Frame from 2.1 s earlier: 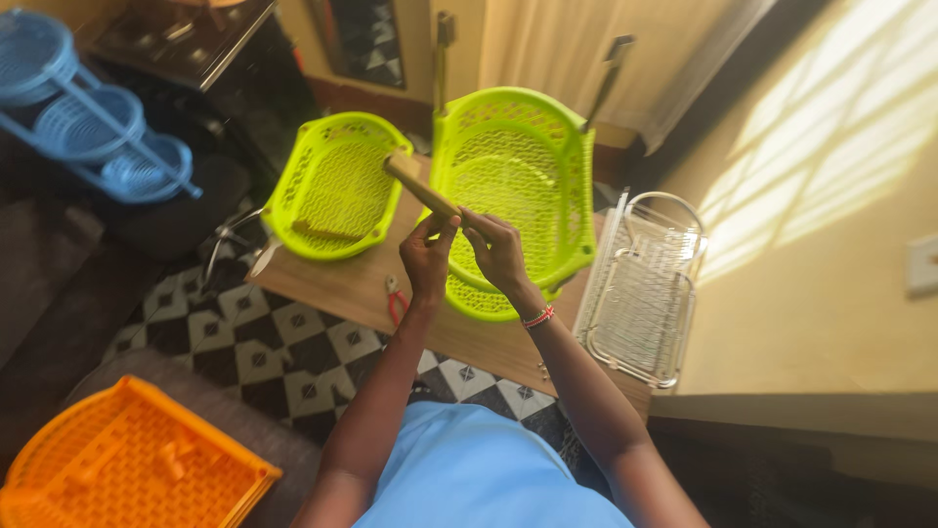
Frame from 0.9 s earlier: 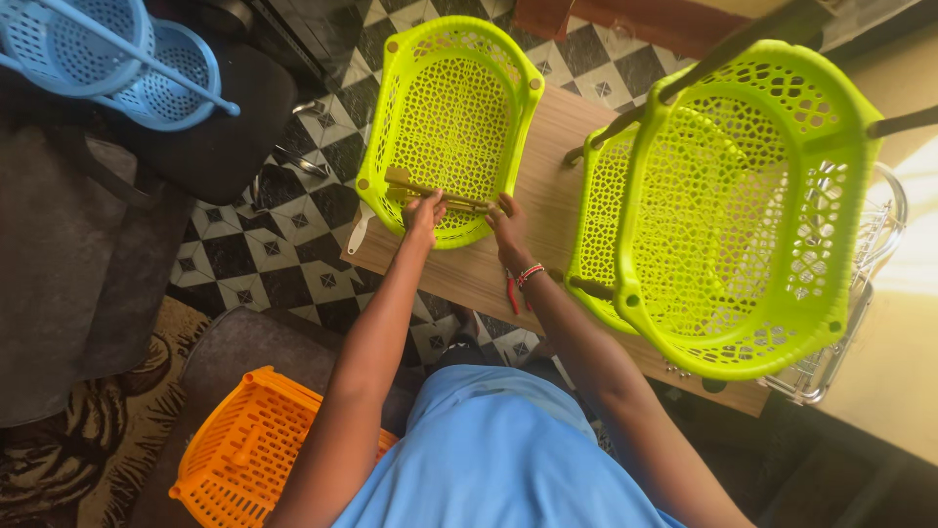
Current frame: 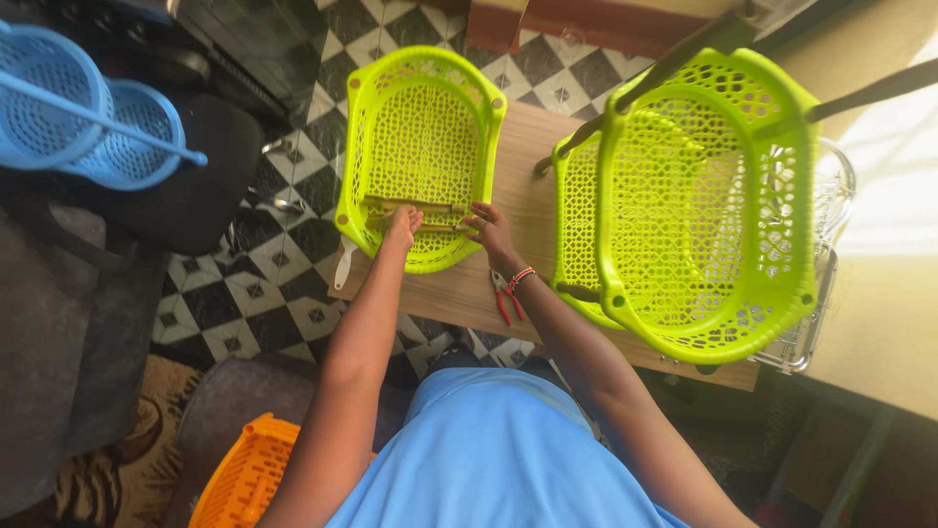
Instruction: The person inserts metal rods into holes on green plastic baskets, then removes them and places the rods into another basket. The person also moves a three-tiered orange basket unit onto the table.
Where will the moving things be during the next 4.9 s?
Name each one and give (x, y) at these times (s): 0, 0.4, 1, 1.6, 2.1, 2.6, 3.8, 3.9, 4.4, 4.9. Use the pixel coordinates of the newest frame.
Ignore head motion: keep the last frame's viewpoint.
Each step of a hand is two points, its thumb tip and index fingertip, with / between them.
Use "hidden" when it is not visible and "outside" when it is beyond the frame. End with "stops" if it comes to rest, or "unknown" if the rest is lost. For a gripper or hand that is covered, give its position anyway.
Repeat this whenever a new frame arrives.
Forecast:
olive-brown rod: (682, 59) (682, 59) (682, 59) (669, 62) (654, 61) (663, 62) (665, 70) (673, 81) (667, 73) outside
left hand: (413, 199)/(414, 200) (462, 182)/(461, 174) (617, 142)/(602, 112) (635, 128)/(606, 92) (620, 132)/(585, 103) (621, 135)/(588, 106) (621, 139)/(587, 107) (622, 139)/(588, 107) (620, 137)/(590, 106) (608, 139)/(592, 94)
right hand: (472, 217)/(472, 201) (496, 212)/(514, 181) (677, 138)/(691, 108) (614, 81)/(626, 82) (624, 45)/(610, 82) (636, 38)/(619, 83) (631, 47)/(619, 88) (641, 51)/(619, 95) (641, 50)/(619, 88) outside

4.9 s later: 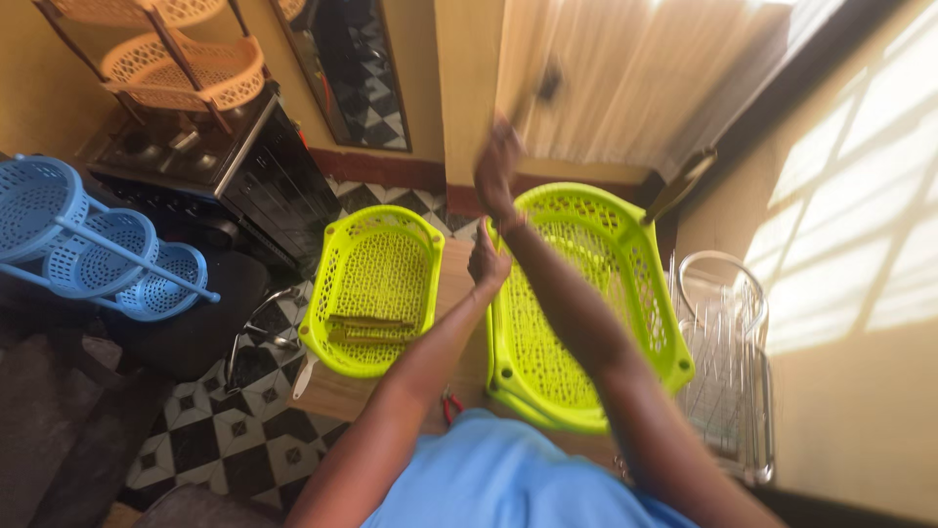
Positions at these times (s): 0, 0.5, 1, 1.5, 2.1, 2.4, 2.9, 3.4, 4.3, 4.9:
olive-brown rod: (523, 117) (456, 182) (343, 262) (371, 281) (387, 290) (372, 297) stops
olive-brown rod: (682, 186) (682, 186) (682, 186) (682, 186) (682, 186) (682, 186) (682, 186) (682, 186) (670, 170) (687, 172)
left hand: (505, 248)/(484, 216) (445, 223)/(435, 204) (302, 258)/(294, 252) (329, 270)/(324, 270) (360, 295)/(346, 279) (372, 279)/(370, 267) (451, 238)/(458, 231) (558, 230)/(561, 220) (633, 242)/(631, 191) (637, 247)/(636, 196)
right hand: (484, 143)/(490, 128) (456, 218)/(453, 211) (373, 259)/(381, 246) (418, 282)/(419, 282) (418, 298)/(423, 289) (407, 284)/(412, 271) (486, 244)/(492, 228) (614, 223)/(619, 208) (644, 174)/(638, 195) (659, 164)/(649, 187)

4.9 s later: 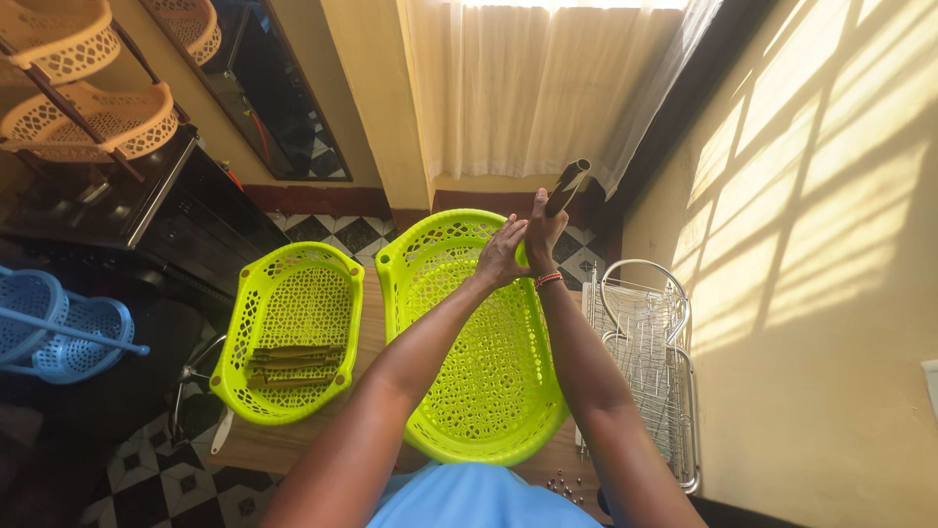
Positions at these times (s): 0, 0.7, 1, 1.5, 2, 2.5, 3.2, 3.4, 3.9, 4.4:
olive-brown rod: (558, 199) (443, 239) (321, 279) (215, 294) (250, 294) (300, 327) (305, 327) (295, 323) stops
left hand: (538, 271)/(530, 221) (427, 231)/(429, 214) (320, 284)/(310, 264) (156, 317)/(152, 307) (188, 312)/(185, 298) (264, 337)/(255, 321) (268, 335)/(266, 317) (281, 333)/(282, 316) (292, 322)/(297, 309) (355, 395)/(356, 368)
right hand: (543, 188)/(539, 211) (430, 266)/(441, 265) (353, 311)/(360, 293) (261, 295)/(269, 280) (285, 288)/(306, 274) (325, 326)/(343, 314) (329, 336)/(340, 317) (327, 331)/(336, 312) (315, 320)/(320, 295) (414, 369)/(410, 345)

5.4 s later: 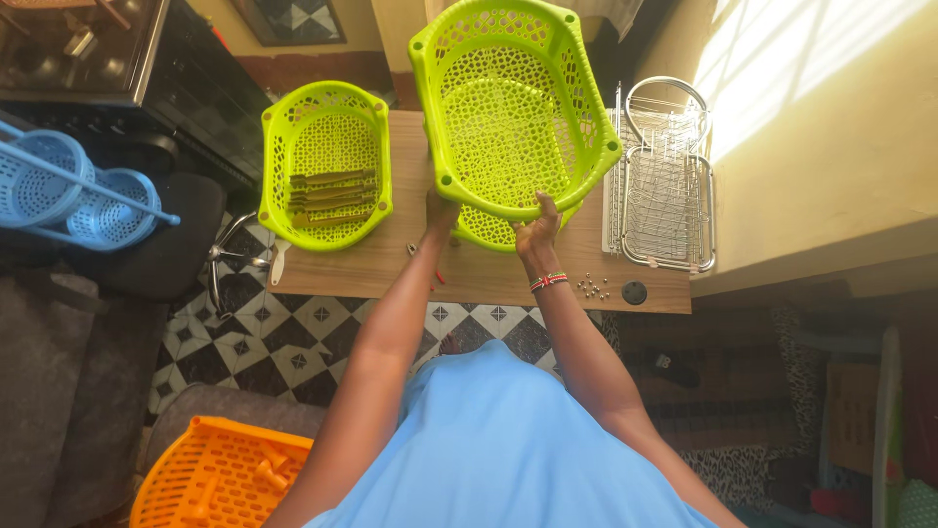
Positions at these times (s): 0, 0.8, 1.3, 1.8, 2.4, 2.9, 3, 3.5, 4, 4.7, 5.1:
lime green plastic basket: (511, 107) (529, 104) (544, 101) (544, 101) (538, 109) (537, 110) (540, 101) (567, 103) (521, 112) (519, 138) (523, 140)
left hand: (463, 181)/(461, 176) (478, 193)/(445, 177) (551, 213)/(514, 202) (646, 193)/(618, 181) (632, 167)/(631, 163) (626, 164)/(625, 162) (623, 166)/(625, 155) (658, 132)/(657, 113) (548, 79)/(548, 68) (578, 33)/(576, 28) (593, 26)/(577, 42)
right hand: (541, 191)/(544, 189) (595, 202)/(572, 194) (620, 188)/(644, 162) (601, 172)/(598, 168) (590, 172)/(587, 151) (596, 166)/(587, 152) (590, 180)/(577, 181) (621, 173)/(598, 151) (592, 72)/(572, 78) (569, 57)/(558, 56) (557, 65)/(547, 66)

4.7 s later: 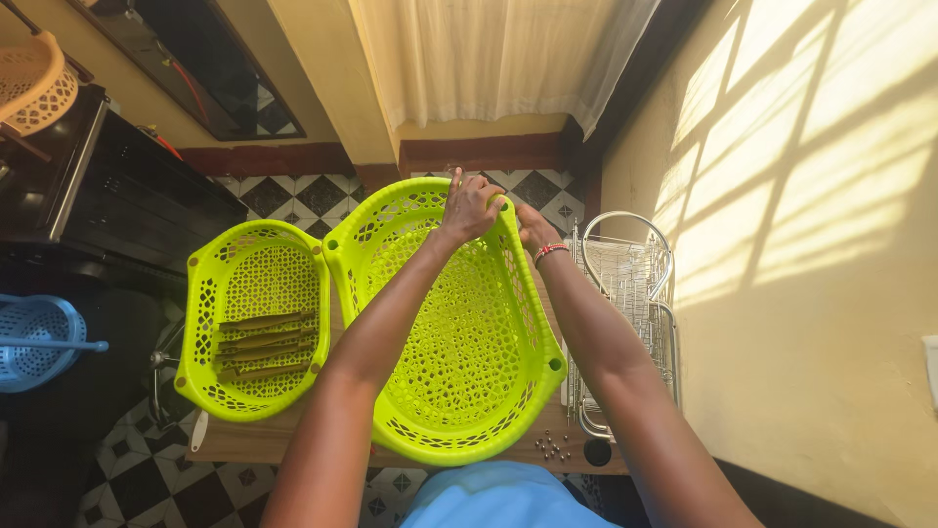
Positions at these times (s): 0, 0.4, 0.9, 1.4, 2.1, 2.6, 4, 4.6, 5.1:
left hand: (503, 203)/(501, 193) (517, 199)/(503, 208) (514, 186)/(500, 199) (464, 195)/(467, 181) (300, 266)/(299, 250) (344, 279)/(340, 247) (357, 271)/(342, 251) (362, 319)/(362, 303) (358, 384)/(373, 364)
right hand: (504, 203)/(493, 203) (494, 210)/(483, 210) (497, 216)/(485, 217) (523, 207)/(517, 203) (391, 208)/(367, 191) (308, 232)/(318, 224) (312, 222)/(324, 222) (471, 211)/(459, 210) (559, 298)/(574, 263)

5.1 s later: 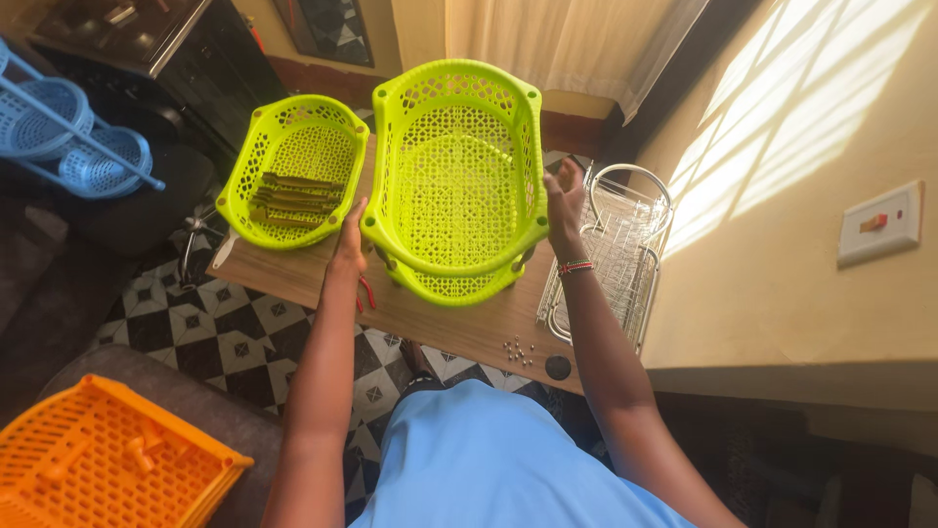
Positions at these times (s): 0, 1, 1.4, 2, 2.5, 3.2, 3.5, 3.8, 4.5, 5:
lime green plastic basket: (456, 170) (382, 103) (244, 141) (220, 138) (262, 153) (290, 167) (299, 166) (298, 170) (296, 162) (296, 162)
left hand: (363, 204)/(378, 203) (362, 253)/(340, 236) (252, 290)/(235, 279) (186, 258)/(179, 251) (222, 239)/(217, 233) (235, 216)/(237, 224) (228, 215)/(236, 224) (231, 216)/(232, 228) (298, 196)/(302, 195) (406, 255)/(407, 250)
right hand: (544, 174)/(564, 158) (478, 203)/(477, 171) (347, 215)/(350, 190) (287, 230)/(292, 224) (302, 216)/(310, 212) (311, 208)/(323, 206) (318, 215)/(331, 216) (319, 217)/(335, 220) (318, 170)/(320, 164) (372, 229)/(381, 239)

